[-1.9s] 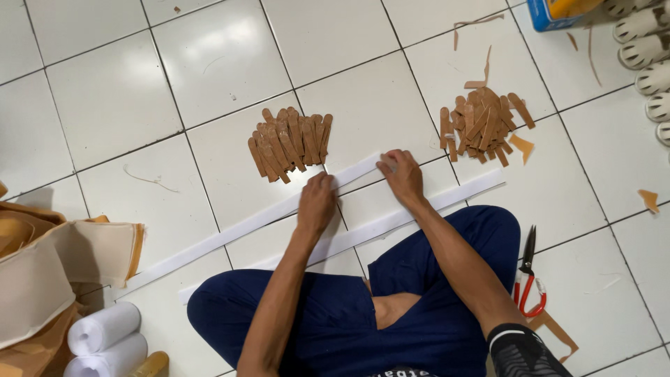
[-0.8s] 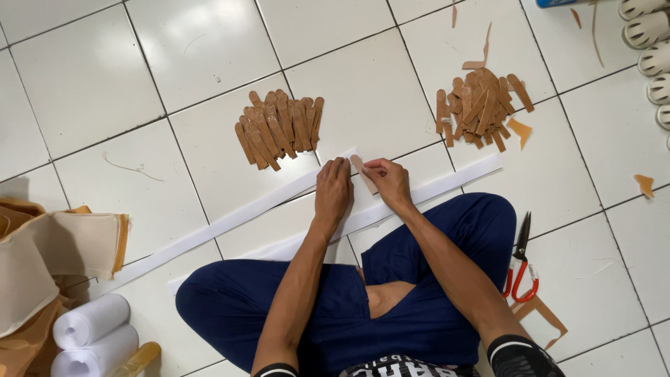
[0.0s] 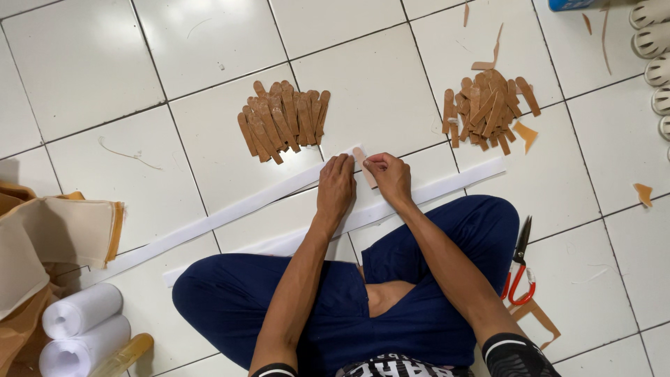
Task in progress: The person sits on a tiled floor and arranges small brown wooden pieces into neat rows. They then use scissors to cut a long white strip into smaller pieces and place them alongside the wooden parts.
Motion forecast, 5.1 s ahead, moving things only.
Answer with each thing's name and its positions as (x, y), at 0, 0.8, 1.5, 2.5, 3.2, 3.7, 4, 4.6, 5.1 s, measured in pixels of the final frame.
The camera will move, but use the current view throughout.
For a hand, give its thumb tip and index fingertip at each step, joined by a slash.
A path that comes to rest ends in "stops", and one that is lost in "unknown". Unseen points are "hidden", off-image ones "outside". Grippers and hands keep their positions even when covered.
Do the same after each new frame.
brown rounded tab: hidden hidden (380, 167) (354, 171) (359, 168) stops
brown rounded tab: hidden hidden hidden hidden hidden (373, 175) (347, 183) (345, 179) (349, 178)
left hand: (351, 177)/(352, 156) (315, 110)/(298, 108) (345, 181)/(342, 165) (340, 181)/(345, 160) (323, 91)/(308, 96) (336, 182)/(333, 168) (333, 182)/(333, 169) (333, 186)/(335, 162) (316, 129)/(304, 126)
right hand: (365, 162)/(369, 162) (363, 162)/(371, 165) (377, 167)/(378, 162) (358, 170)/(361, 169) (360, 168)/(365, 169) (368, 170)/(369, 165) (352, 175)/(353, 171) (352, 172)/(354, 169) (352, 173)/(358, 173)

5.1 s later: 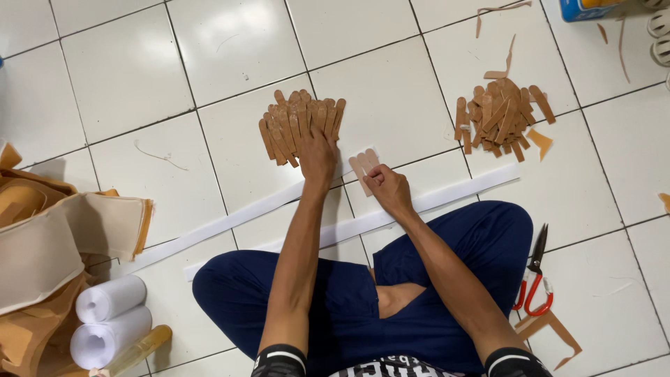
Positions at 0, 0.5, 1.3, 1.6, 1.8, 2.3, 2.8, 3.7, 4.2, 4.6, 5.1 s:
brown rounded tab: hidden (356, 161) (356, 177) stops
brown rounded tab: hidden hidden hidden hidden hidden (371, 166) (351, 180) stops
brown rounded tab: hidden hidden hidden hidden hidden hidden hidden hidden hidden (376, 168) (344, 198)
left hand: (331, 135)/(321, 132) (350, 168)/(349, 163) (344, 189)/(343, 172) (348, 184)/(350, 169) (337, 135)/(327, 130) (348, 184)/(344, 177) (341, 190)/(340, 175) (338, 145)/(328, 134) (333, 141)/(332, 148) (339, 186)/(334, 181) (320, 173)/(329, 173)
right hand: (365, 178)/(372, 178) (366, 174)/(367, 171) (361, 179)/(363, 176) (361, 178)/(366, 178) (362, 176)/(369, 178) (370, 172)/(369, 169) (356, 183)/(358, 180) (357, 178)/(364, 182) (364, 171)/(364, 175) (374, 175)/(375, 168) (352, 199)/(351, 195)

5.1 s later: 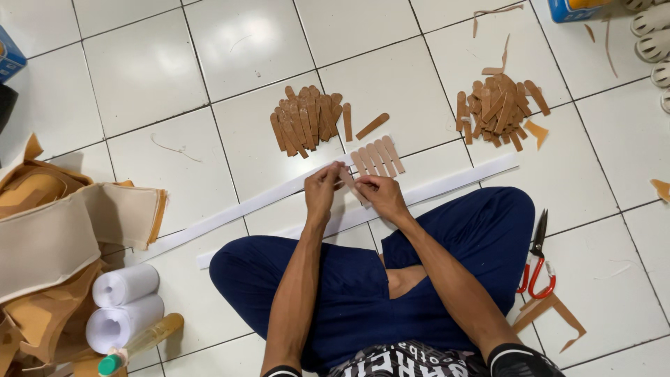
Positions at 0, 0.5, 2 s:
left hand: (330, 162)/(339, 163) (337, 182)/(336, 167) (348, 183)/(350, 162)
right hand: (360, 188)/(359, 184) (361, 176)/(362, 172) (383, 120)/(385, 117)

